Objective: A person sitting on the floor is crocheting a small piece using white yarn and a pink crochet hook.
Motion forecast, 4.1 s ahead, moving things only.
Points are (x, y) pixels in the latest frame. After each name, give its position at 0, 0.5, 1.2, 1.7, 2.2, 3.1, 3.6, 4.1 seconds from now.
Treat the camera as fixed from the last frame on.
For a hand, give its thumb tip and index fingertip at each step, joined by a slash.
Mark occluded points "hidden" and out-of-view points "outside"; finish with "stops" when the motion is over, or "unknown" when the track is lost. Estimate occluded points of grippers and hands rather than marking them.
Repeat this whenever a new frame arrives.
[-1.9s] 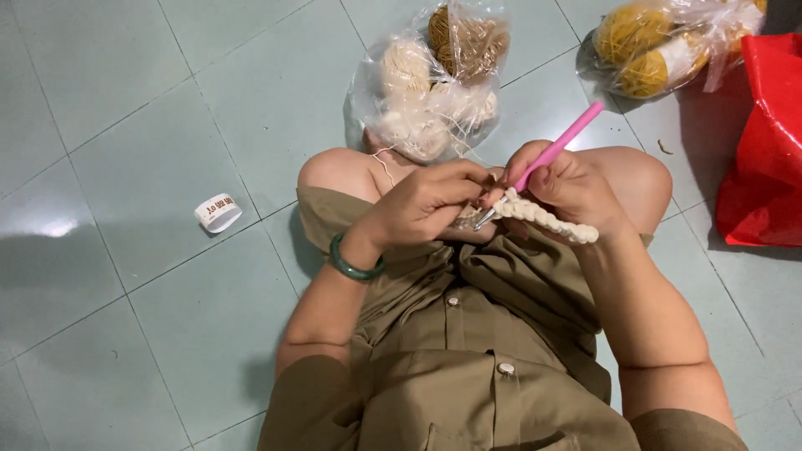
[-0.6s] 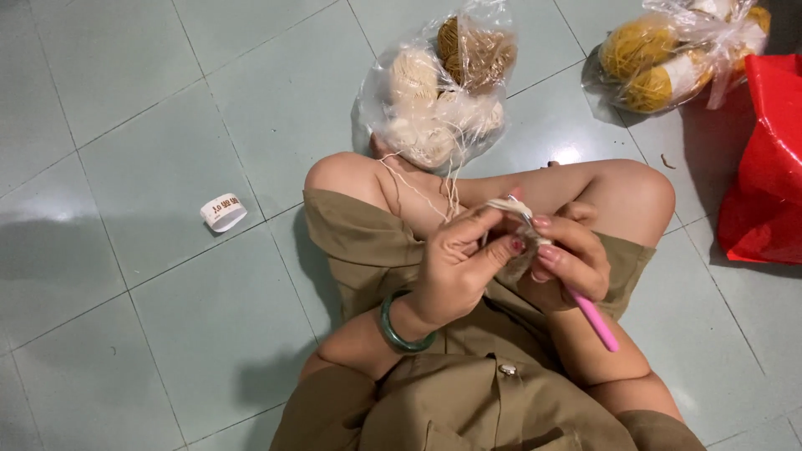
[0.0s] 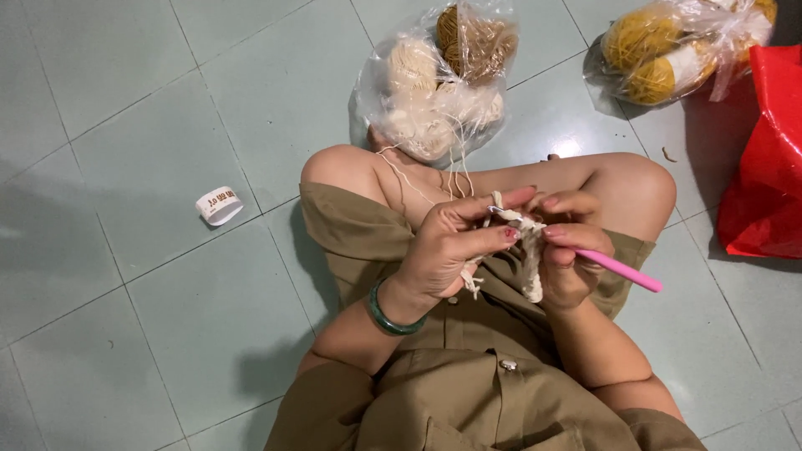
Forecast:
pink crochet hook: (575, 248) (589, 245) (592, 225) (584, 223) (583, 207) (560, 235) (546, 229) (569, 196)
white crocheted yarn piece: (526, 241) (526, 254) (513, 260) (500, 240) (485, 251) (494, 234) (505, 222) (520, 182)
left hand: (518, 239)/(524, 194) (508, 244)/(514, 197) (494, 254)/(518, 210) (514, 249)/(519, 190) (494, 265)/(522, 207) (509, 246)/(504, 199) (498, 219)/(488, 224) (517, 195)/(508, 207)
right hand: (566, 258)/(547, 235) (585, 257)/(564, 240) (594, 228)/(568, 224) (575, 231)/(552, 222) (587, 214)/(559, 217) (533, 245)/(520, 220) (518, 238)/(503, 221) (554, 201)/(541, 183)

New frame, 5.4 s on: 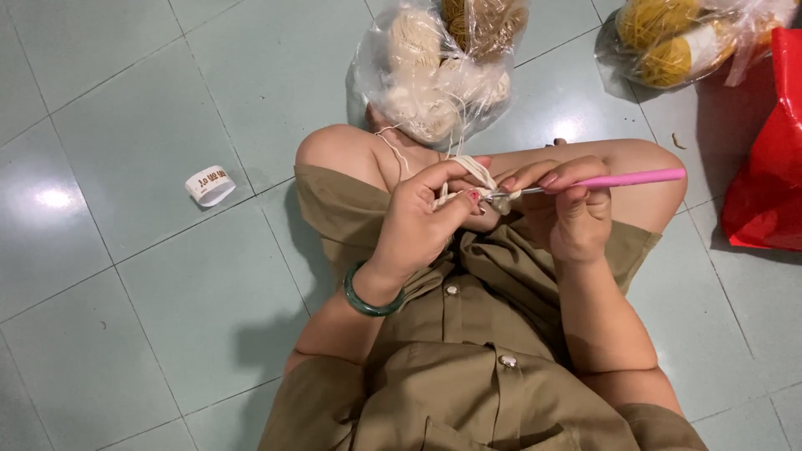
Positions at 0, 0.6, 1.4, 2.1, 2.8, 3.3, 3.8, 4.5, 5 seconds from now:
pink crochet hook: (584, 184) (578, 165) (598, 216) (533, 163) (526, 165) (526, 166) (583, 191) (540, 254) (581, 229)
white crocheted yarn piece: (495, 199) (494, 199) (494, 205) (508, 214) (503, 211) (505, 210) (478, 190) (486, 202) (511, 214)
left hand: (480, 194)/(485, 163) (474, 188)/(485, 169) (474, 196)/(486, 176) (484, 183)/(499, 163) (484, 185)/(499, 159) (483, 188)/(499, 163) (491, 189)/(497, 159) (485, 200)/(465, 138) (498, 218)/(507, 153)
right hand: (585, 196)/(555, 186) (578, 165)/(551, 166) (575, 217)/(549, 203) (545, 154)/(518, 161) (541, 152)/(514, 160) (541, 153)/(513, 161) (535, 191)/(524, 182) (496, 239)/(498, 218) (564, 246)/(537, 220)

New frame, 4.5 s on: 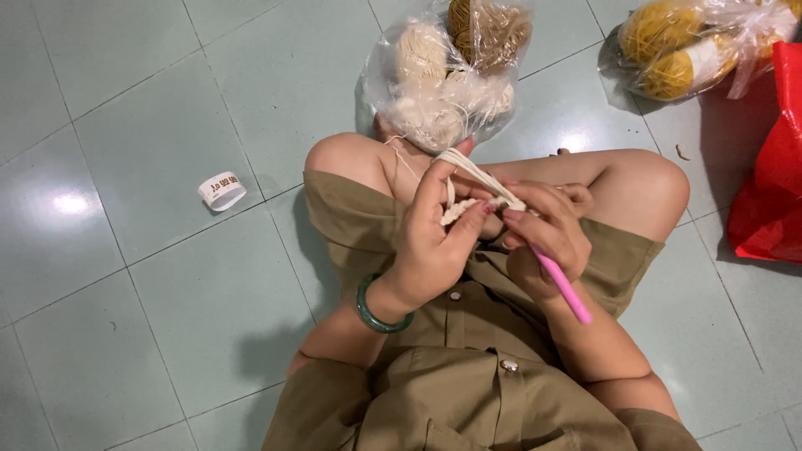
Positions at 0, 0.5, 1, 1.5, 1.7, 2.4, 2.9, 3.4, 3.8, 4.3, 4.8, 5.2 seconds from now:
pink crochet hook: (541, 257) (582, 232) (591, 206) (583, 188) (585, 193) (569, 242) (565, 262) (563, 252) (566, 205) (555, 202) (580, 192) (569, 204)
white crocheted yarn piece: (489, 205) (513, 217) (501, 207) (498, 208) (488, 189) (507, 221) (499, 239) (511, 244) (524, 219) (517, 222) (548, 225) (533, 237)
left hand: (487, 203)/(469, 142) (501, 221)/(510, 159) (481, 210)/(493, 143) (470, 193)/(483, 142) (484, 209)/(492, 174) (488, 214)/(499, 190) (495, 253)/(512, 202) (517, 245)/(518, 201) (516, 234)/(507, 185) (492, 212)/(506, 190) (460, 240)/(481, 236) (486, 244)/(506, 198)
right hand: (498, 241)/(500, 221) (565, 249)/(538, 223) (590, 223)/(556, 209) (585, 189)/(555, 183) (570, 197)/(549, 184) (526, 245)/(537, 233) (529, 278)/(522, 258) (535, 269)/(528, 246) (568, 221)/(546, 201) (554, 211)/(535, 202) (604, 193)/(573, 192) (570, 207)/(548, 203)

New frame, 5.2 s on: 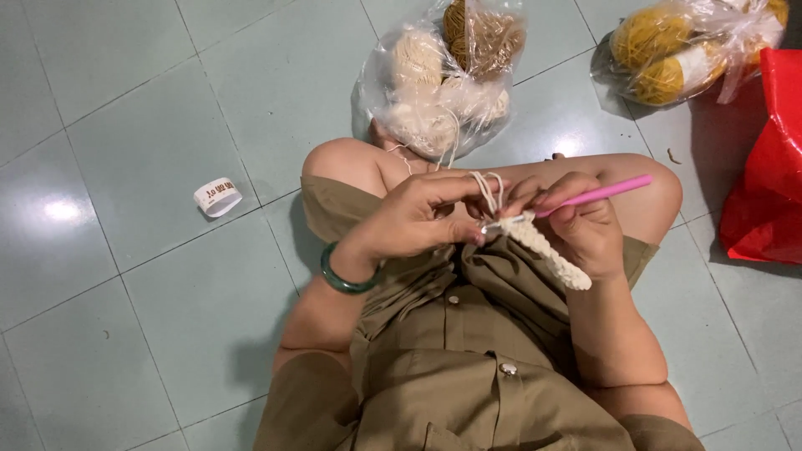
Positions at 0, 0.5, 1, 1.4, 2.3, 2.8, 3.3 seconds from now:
pink crochet hook: (566, 204) (579, 230) (597, 236) (605, 231) (595, 214) (578, 207) (580, 218)
white crocheted yarn piece: (531, 237) (527, 226) (560, 255) (548, 251) (513, 245) (503, 228) (476, 254)
left hand: (486, 244)/(505, 199) (497, 217)/(514, 170) (521, 251)/(530, 183) (503, 258)/(525, 210) (482, 241)/(497, 176) (503, 238)/(491, 215) (488, 257)/(519, 173)
right hand: (567, 207)/(546, 204) (568, 243)/(556, 219) (595, 257)/(577, 235) (610, 250)/(591, 238) (616, 226)/(584, 213) (587, 216)/(562, 207) (590, 229)/(563, 219)

